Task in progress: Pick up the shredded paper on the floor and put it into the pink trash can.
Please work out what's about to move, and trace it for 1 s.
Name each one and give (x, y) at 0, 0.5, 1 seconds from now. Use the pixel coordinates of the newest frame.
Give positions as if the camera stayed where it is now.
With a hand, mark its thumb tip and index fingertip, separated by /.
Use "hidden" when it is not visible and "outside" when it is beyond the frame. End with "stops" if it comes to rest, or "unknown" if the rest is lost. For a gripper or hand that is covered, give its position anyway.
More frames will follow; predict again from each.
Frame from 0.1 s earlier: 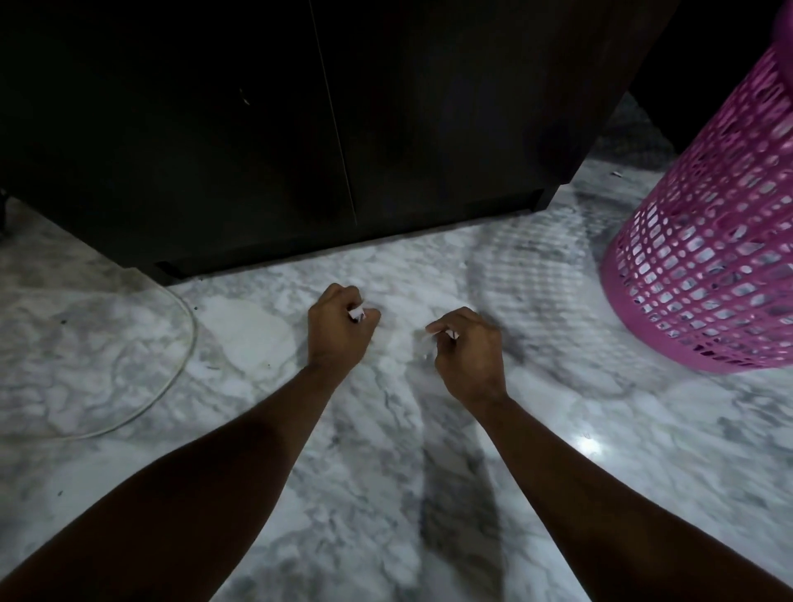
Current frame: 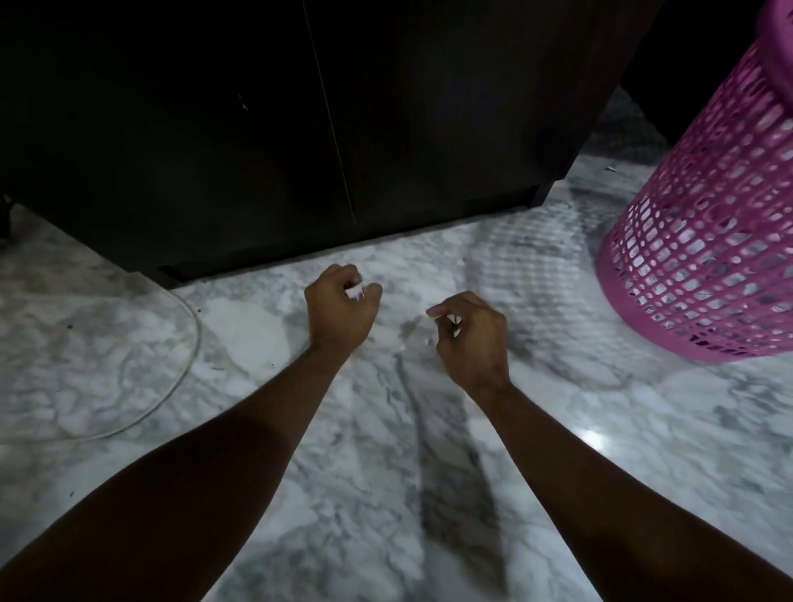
bunch of white paper scraps: (354, 292) outside hidden
bunch of white paper scraps: (454, 320) outside outside
left hand: (368, 289)/(357, 300) outside outside
right hand: (448, 321)/(431, 315) outside outside

